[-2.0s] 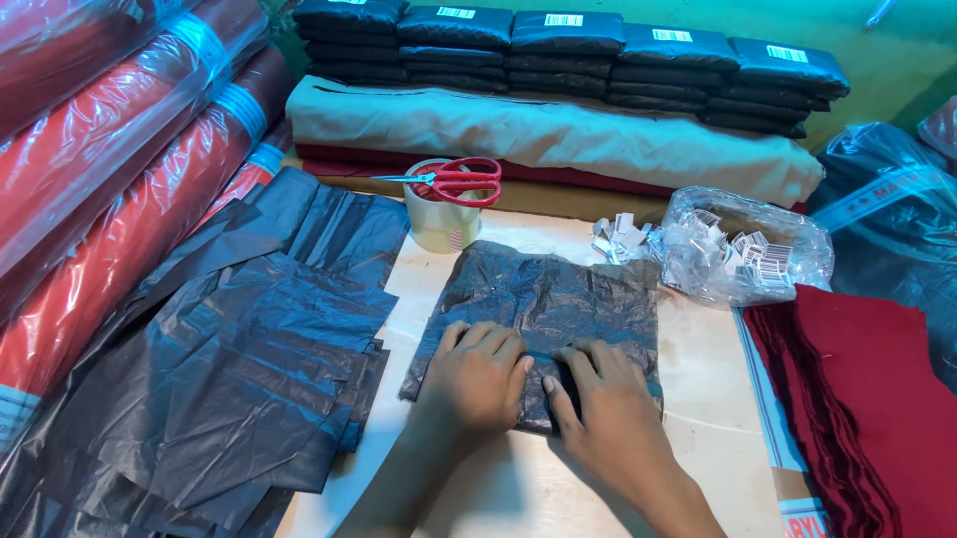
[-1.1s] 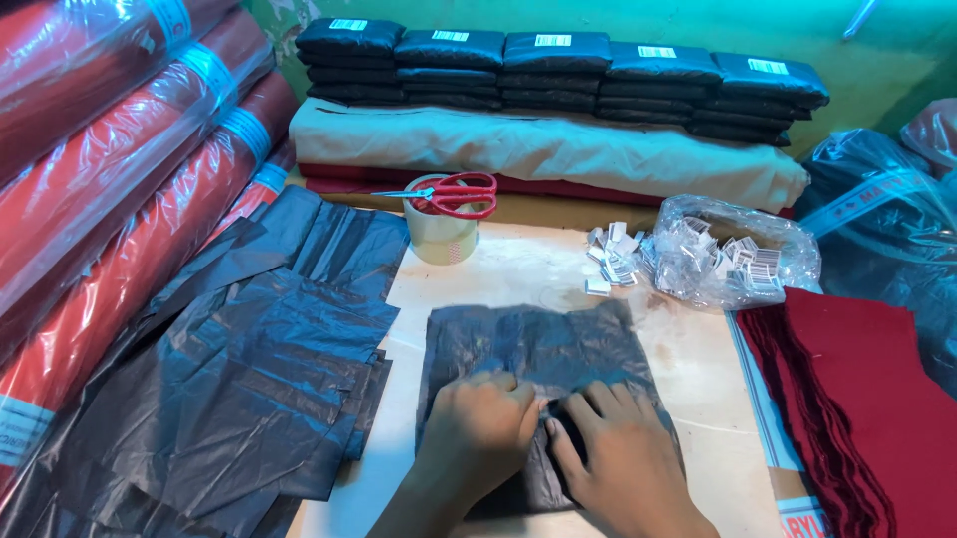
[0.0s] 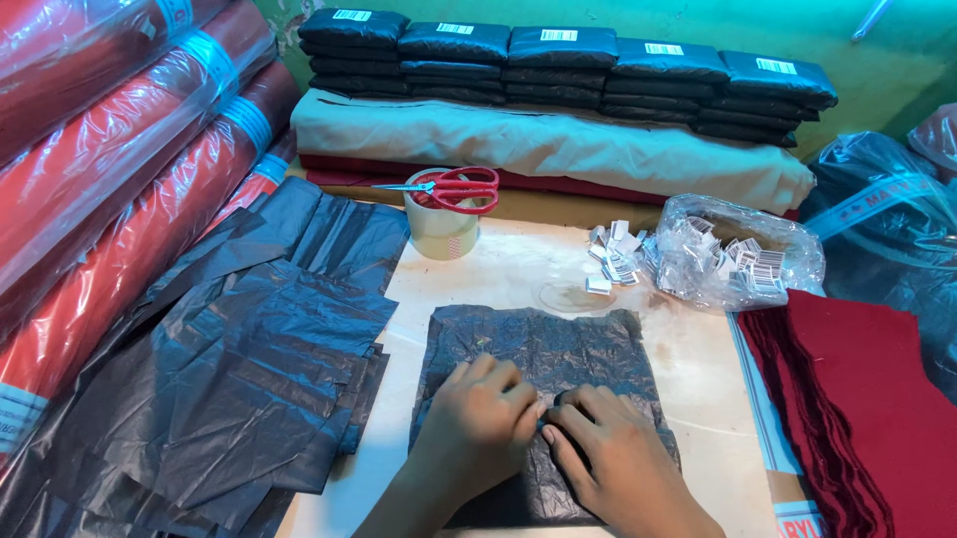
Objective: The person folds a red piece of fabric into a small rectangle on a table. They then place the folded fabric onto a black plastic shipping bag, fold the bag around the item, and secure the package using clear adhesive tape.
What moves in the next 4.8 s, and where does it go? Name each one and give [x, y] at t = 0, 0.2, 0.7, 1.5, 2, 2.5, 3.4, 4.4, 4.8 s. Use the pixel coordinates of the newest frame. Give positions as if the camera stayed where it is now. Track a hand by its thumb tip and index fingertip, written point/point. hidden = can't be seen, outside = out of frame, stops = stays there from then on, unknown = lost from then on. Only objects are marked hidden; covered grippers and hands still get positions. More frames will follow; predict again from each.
left hand: [537, 401]/[523, 412] [511, 372]/[503, 363] [482, 359]/[481, 336] [476, 351]/[477, 341] [471, 349]/[475, 351] [469, 352]/[474, 359] [443, 320]/[436, 321] [455, 326]/[445, 354] [454, 332]/[457, 302]

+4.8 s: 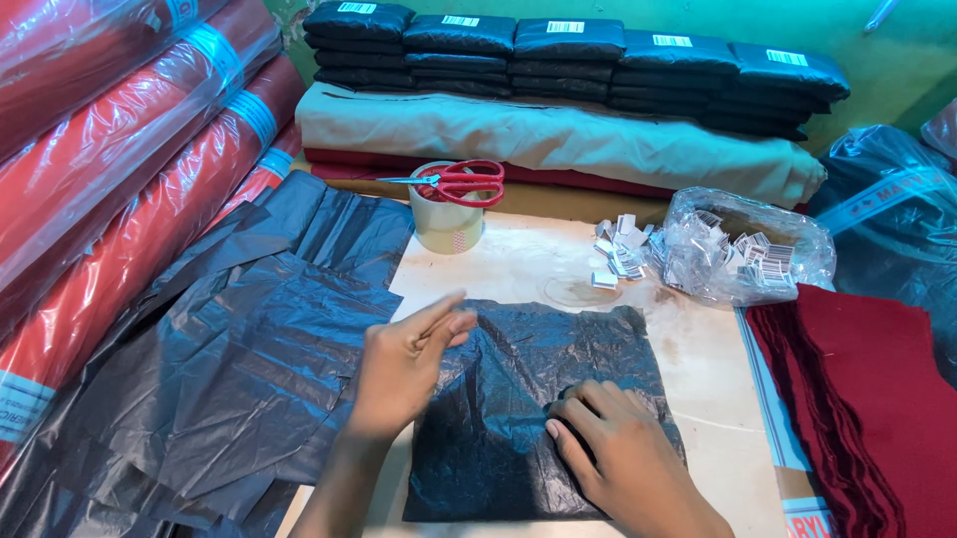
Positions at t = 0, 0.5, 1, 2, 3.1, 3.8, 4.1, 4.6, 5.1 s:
left hand: [462, 326]/[465, 296] [620, 342]/[540, 345] [613, 266]/[606, 231] [547, 530]/[531, 419] [515, 466]/[523, 430] [543, 447]/[537, 430] [548, 445]/[541, 431] [542, 442]/[537, 423] [541, 443]/[531, 431]
right hand: [550, 428]/[554, 428] [550, 426]/[557, 427] [553, 425]/[561, 426] [552, 439]/[556, 434] [555, 449]/[553, 423] [558, 445]/[565, 425] [566, 460]/[577, 437] [586, 498]/[564, 418] [580, 485]/[563, 422]

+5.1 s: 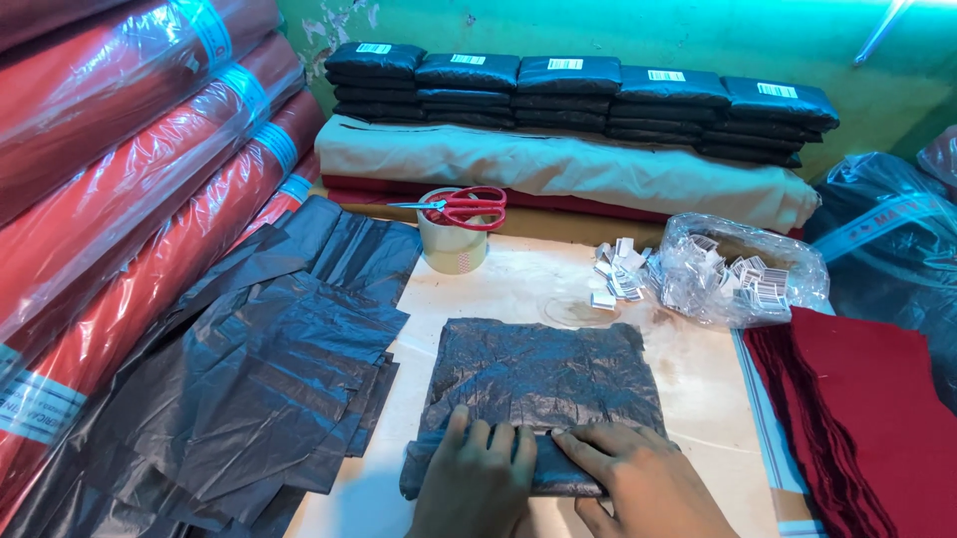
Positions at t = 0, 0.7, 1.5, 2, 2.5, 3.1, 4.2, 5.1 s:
black plastic shipping bag: [541, 412] [546, 404] [540, 395] [544, 398] [539, 391] [541, 395] [543, 431] [538, 432]
left hand: [533, 455]/[524, 443] [511, 464]/[500, 444] [491, 362]/[472, 376] [485, 349]/[432, 375] [483, 340]/[458, 339] [530, 450]/[514, 369] [521, 503]/[535, 416] [504, 458]/[514, 439]
right hand: [571, 498]/[556, 436] [580, 460]/[582, 428] [616, 412]/[613, 380] [642, 407]/[635, 396] [612, 410]/[617, 368] [534, 460]/[557, 381] [557, 505]/[552, 421] [587, 466]/[568, 426]

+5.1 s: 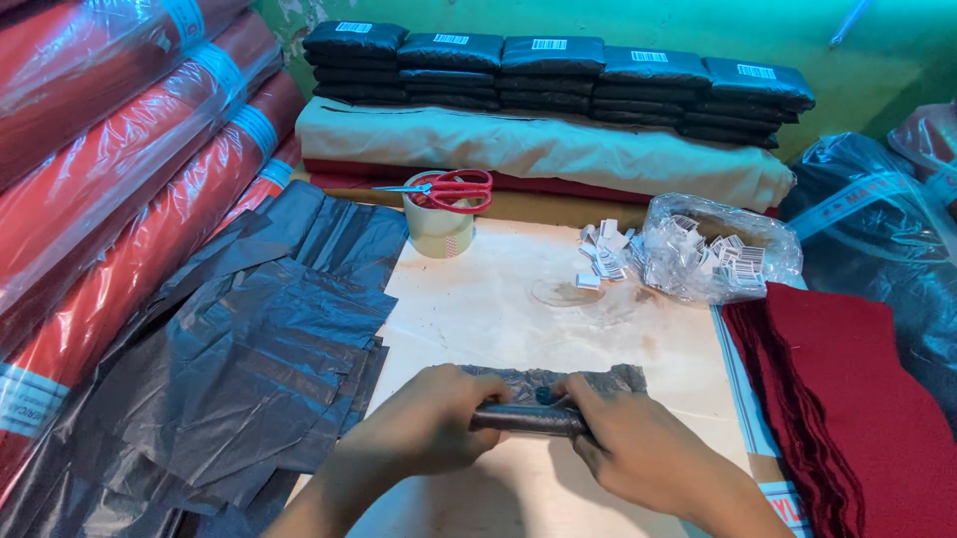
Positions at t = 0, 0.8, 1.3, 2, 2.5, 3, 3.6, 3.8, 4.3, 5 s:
black plastic shipping bag: [531, 411] [530, 389] [531, 389] [532, 385] [535, 391] [531, 391] [531, 387] [528, 382] [541, 449] [544, 440]
left hand: [499, 437]/[509, 419] [506, 384]/[484, 354] [537, 422]/[532, 355] [542, 435]/[508, 346] [510, 429]/[459, 342] [509, 440]/[516, 377] [513, 433]/[520, 379] [511, 399]/[506, 374] [521, 428]/[509, 402] [531, 468]/[526, 447]
right hand: [579, 442]/[560, 405] [565, 391]/[574, 362] [533, 418]/[539, 351] [554, 424]/[580, 348] [589, 418]/[619, 356] [562, 450]/[561, 382] [566, 422]/[567, 397] [569, 409]/[573, 387] [589, 435]/[572, 406] [592, 470]/[579, 450]

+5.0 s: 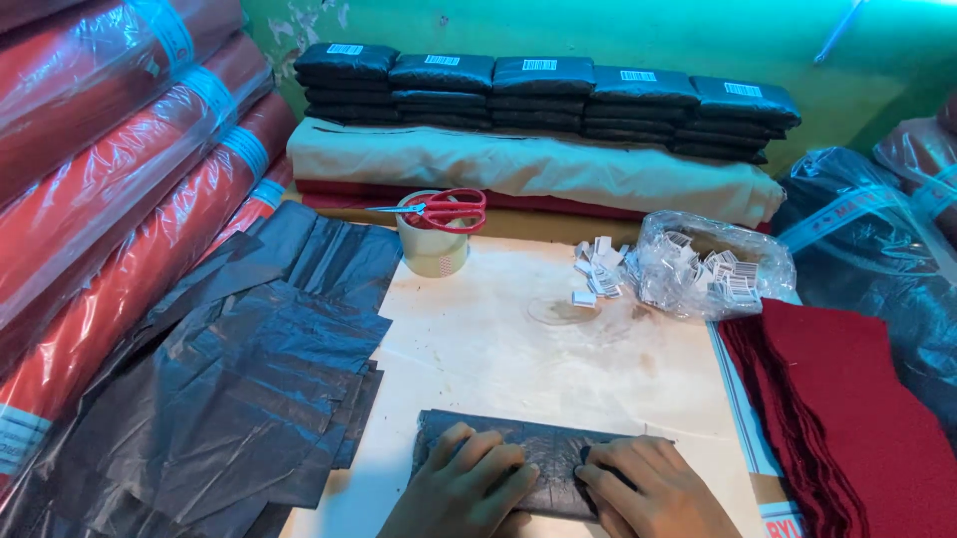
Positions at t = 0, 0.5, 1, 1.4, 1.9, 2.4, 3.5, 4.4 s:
black plastic shipping bag: [546, 465] [553, 445] [549, 446] [545, 449] [545, 444] [556, 450] stops
red-handled scissors: [432, 209] [432, 209] [432, 209] [432, 209] [445, 217] [528, 286] [705, 374] [692, 384]
roll of clear adhesive tape: [432, 223] [432, 223] [432, 223] [432, 223] [432, 221] [510, 251] [556, 342] [551, 349]
left hand: [533, 495]/[527, 473] [550, 500]/[543, 458] [526, 465]/[532, 452] [457, 295]/[434, 238] [445, 244]/[424, 203] [506, 301]/[506, 252] [561, 395]/[523, 296] [542, 368]/[529, 326]
right hand: [595, 494]/[581, 473] [576, 460]/[567, 445] [591, 454]/[581, 422] [584, 464]/[579, 444] [584, 457]/[581, 419] [599, 435]/[605, 392] [759, 383]/[757, 391] [569, 398]/[564, 379]

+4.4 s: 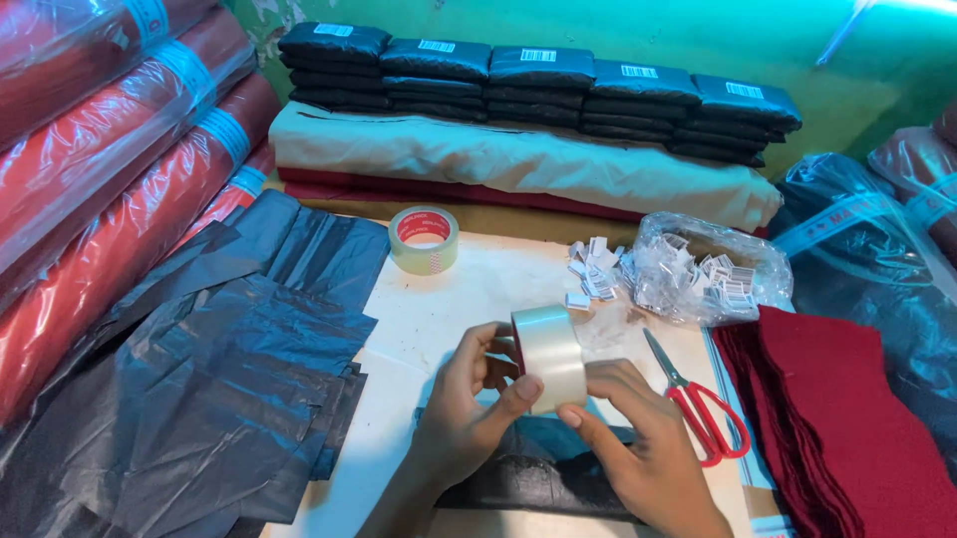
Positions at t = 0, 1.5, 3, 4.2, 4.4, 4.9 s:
roll of clear adhesive tape: [549, 357] [588, 377] [576, 366] [586, 343] [585, 345] [588, 353]
left hand: [539, 378]/[525, 330] [563, 407]/[556, 337] [559, 396]/[558, 389] [579, 397]/[566, 383] [582, 405]/[565, 390] [579, 404]/[568, 400]
right hand: [567, 410]/[561, 388] [602, 399]/[588, 363] [597, 395]/[580, 362] [607, 378]/[601, 385] [614, 385]/[597, 378] [618, 393]/[596, 380]

